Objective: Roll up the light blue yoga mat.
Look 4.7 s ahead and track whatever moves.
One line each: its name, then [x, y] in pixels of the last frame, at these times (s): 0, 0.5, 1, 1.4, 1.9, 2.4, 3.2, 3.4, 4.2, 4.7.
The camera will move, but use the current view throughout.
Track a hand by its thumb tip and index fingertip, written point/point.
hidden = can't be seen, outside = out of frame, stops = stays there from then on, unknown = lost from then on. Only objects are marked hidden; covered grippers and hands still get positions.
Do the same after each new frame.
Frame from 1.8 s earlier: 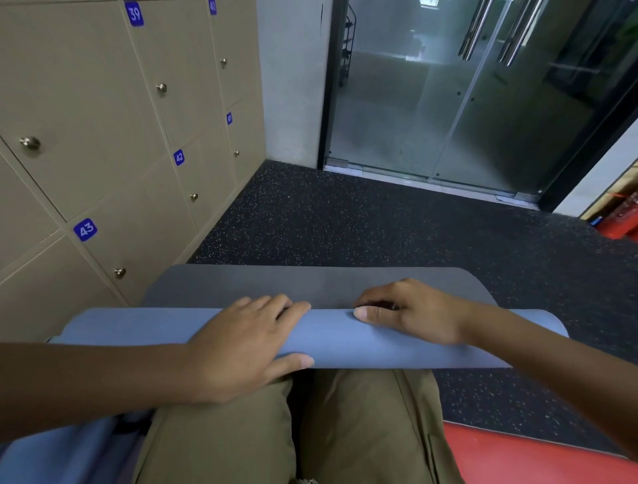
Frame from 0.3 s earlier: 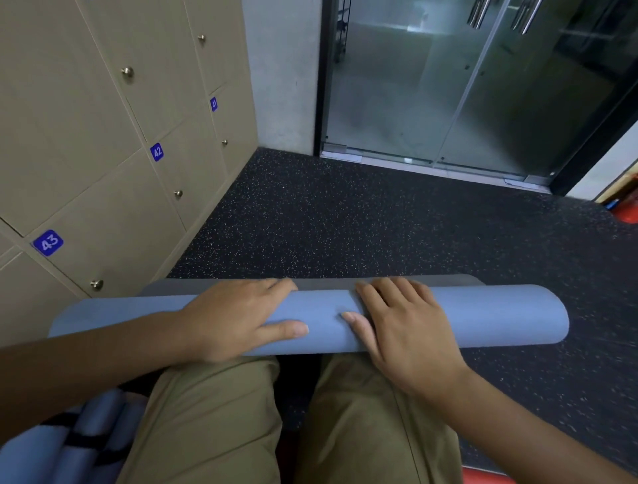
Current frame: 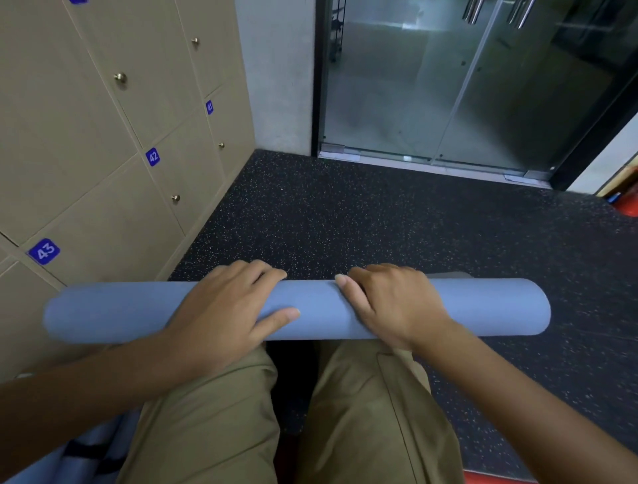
light blue yoga mat with gray underside: [311, 309] [309, 287] [307, 274] [308, 273] [308, 274] [312, 274] [342, 124] [365, 53] hidden outside
left hand: [295, 310]/[281, 278] [299, 284]/[279, 267] [291, 257]/[280, 251] [294, 294]/[274, 250] [295, 271]/[277, 271] [285, 292]/[278, 250] [296, 38]/outside outside unknown
right hand: [340, 276]/[361, 295] [327, 255]/[350, 270] [326, 246]/[347, 259] [316, 235]/[334, 253] [341, 284]/[348, 253] [341, 268]/[349, 261] [442, 68]/outside outside unknown

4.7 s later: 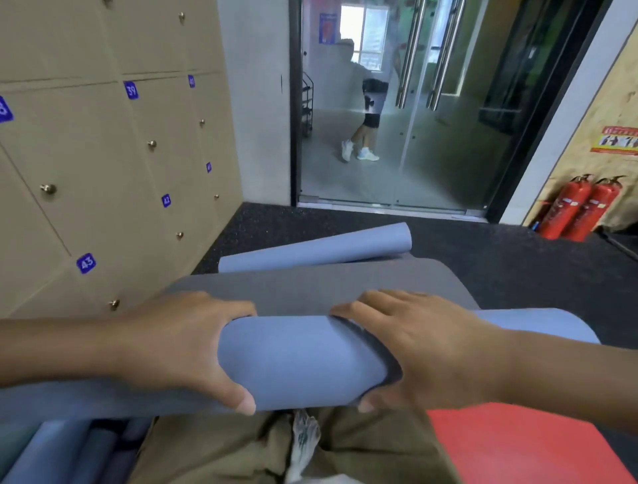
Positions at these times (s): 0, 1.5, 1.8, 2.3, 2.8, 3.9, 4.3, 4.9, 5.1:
light blue yoga mat with gray underside: [309, 339] [311, 326] [312, 319] [310, 304] [303, 285] [301, 266] [303, 261] [305, 248] [304, 245]
left hand: [255, 415]/[247, 346] [284, 327]/[292, 315] [294, 342]/[298, 302] [292, 302]/[298, 289] [293, 293]/[290, 276] [290, 262]/[276, 255] [290, 247]/[276, 252] [293, 223]/[280, 240] [291, 237]/[278, 229]
right hand: [358, 413]/[328, 317] [336, 324]/[338, 317] [332, 298]/[337, 313] [332, 298]/[340, 291] [323, 264]/[334, 282] [317, 235]/[332, 256] [309, 232]/[323, 247] [321, 226]/[337, 240] [316, 217]/[329, 236]

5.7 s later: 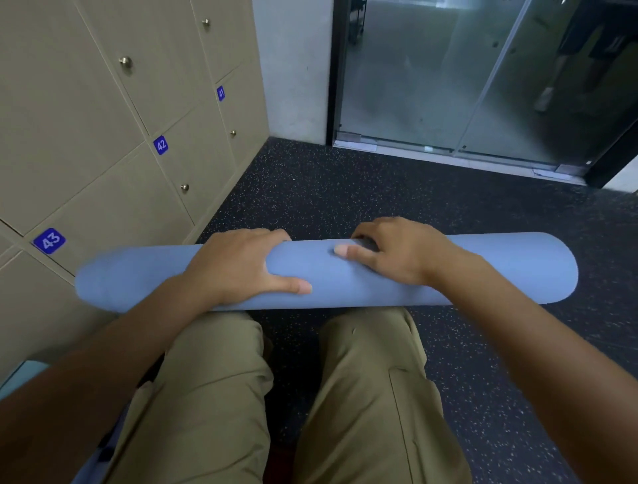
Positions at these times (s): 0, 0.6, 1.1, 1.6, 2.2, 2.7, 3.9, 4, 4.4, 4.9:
light blue yoga mat with gray underside: [324, 273] [328, 257] [324, 181] [242, 473] outside outside outside outside outside [261, 442]
left hand: [309, 287]/[289, 253] [284, 284]/[290, 211] [263, 199]/[255, 113] outside/[65, 244] outside outside [252, 335]/[284, 252] [251, 328]/[282, 247] [262, 291]/[282, 254] [273, 282]/[266, 267]
right hand: [335, 247]/[356, 252] [354, 276]/[357, 227] [387, 221]/[388, 80] outside/[490, 284] outside outside outside outside outside [297, 444]/[335, 397]

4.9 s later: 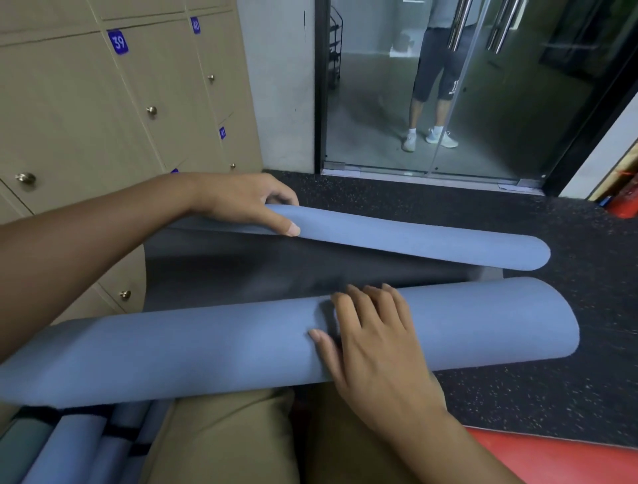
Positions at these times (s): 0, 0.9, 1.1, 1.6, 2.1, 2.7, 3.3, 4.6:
light blue yoga mat with gray underside: [299, 334] [305, 291] [306, 284] [303, 272] [306, 258] [312, 328] [315, 342] [322, 270]
left hand: [300, 232]/[293, 229] [296, 254]/[299, 238] [292, 253]/[295, 229] [280, 312]/[263, 257] [279, 296]/[269, 241] [272, 381]/[281, 294] [289, 377]/[277, 311] [322, 307]/[311, 240]
right hand: [323, 326]/[345, 308] [331, 289]/[341, 265] [332, 286]/[342, 268] [320, 270]/[334, 241] [340, 301]/[338, 230] [361, 370]/[352, 285] [338, 351]/[343, 295] [359, 232]/[370, 220]

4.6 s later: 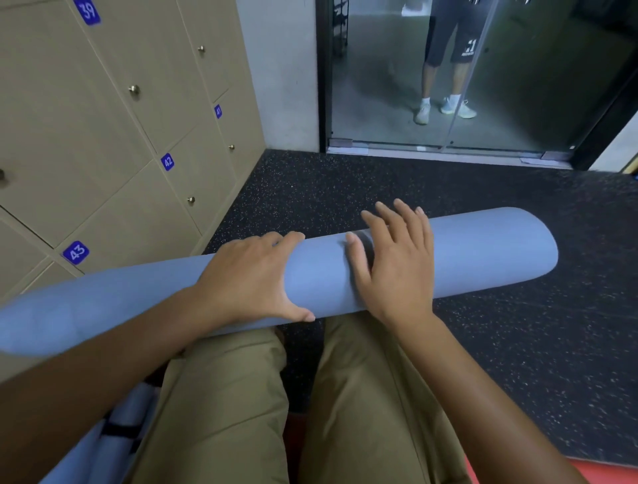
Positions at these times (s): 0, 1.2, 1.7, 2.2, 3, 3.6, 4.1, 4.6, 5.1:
light blue yoga mat with gray underside: [314, 276] [335, 168] [307, 247] [307, 242] [314, 257] [318, 259] [310, 262] [214, 255] [131, 282]
left hand: [313, 321]/[302, 240] [323, 228]/[311, 184] [301, 279]/[292, 251] [307, 168]/[292, 122] [331, 226]/[333, 193] [343, 228]/[337, 187] [330, 233]/[322, 195] [213, 220]/[191, 183] [124, 248]/[96, 216]
right hand: [356, 232]/[370, 216] [324, 191]/[360, 153] [300, 268]/[323, 220] [300, 262]/[320, 218] [306, 286]/[324, 239] [302, 277]/[331, 236] [297, 278]/[319, 233] [277, 272]/[280, 242] [225, 261]/[225, 252]

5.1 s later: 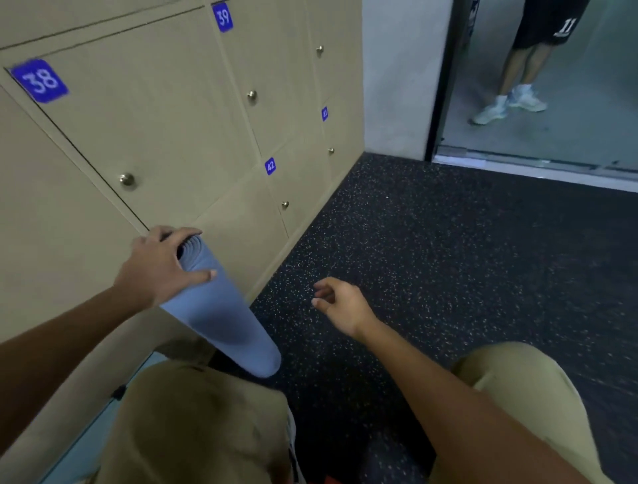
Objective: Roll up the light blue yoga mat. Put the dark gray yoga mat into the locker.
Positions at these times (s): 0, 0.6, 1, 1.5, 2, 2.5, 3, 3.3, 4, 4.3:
light blue yoga mat with gray underside: [219, 311] [190, 314] [178, 312] [176, 311] [193, 315] [196, 315] [186, 328] [196, 311] [213, 308] [204, 277]
wooden locker door number 38: [164, 120] [164, 120] [166, 135] [184, 131] [257, 118] [294, 88] stops
left hand: [218, 276]/[199, 235] [206, 268]/[188, 242] [195, 266]/[177, 239] [183, 268]/[170, 243] [208, 268]/[188, 239] [213, 272]/[191, 242] [197, 296]/[177, 262] [183, 337]/[160, 281] [186, 292]/[210, 310] [192, 263]/[220, 272]
right hand: [315, 301]/[316, 288] [153, 194]/[154, 180] [122, 194]/[124, 187] [158, 204]/[180, 190] [265, 179]/[290, 170] [305, 182]/[319, 182] [233, 309]/[249, 334] [227, 277]/[213, 317] [219, 323]/[232, 292] [223, 290]/[224, 275]

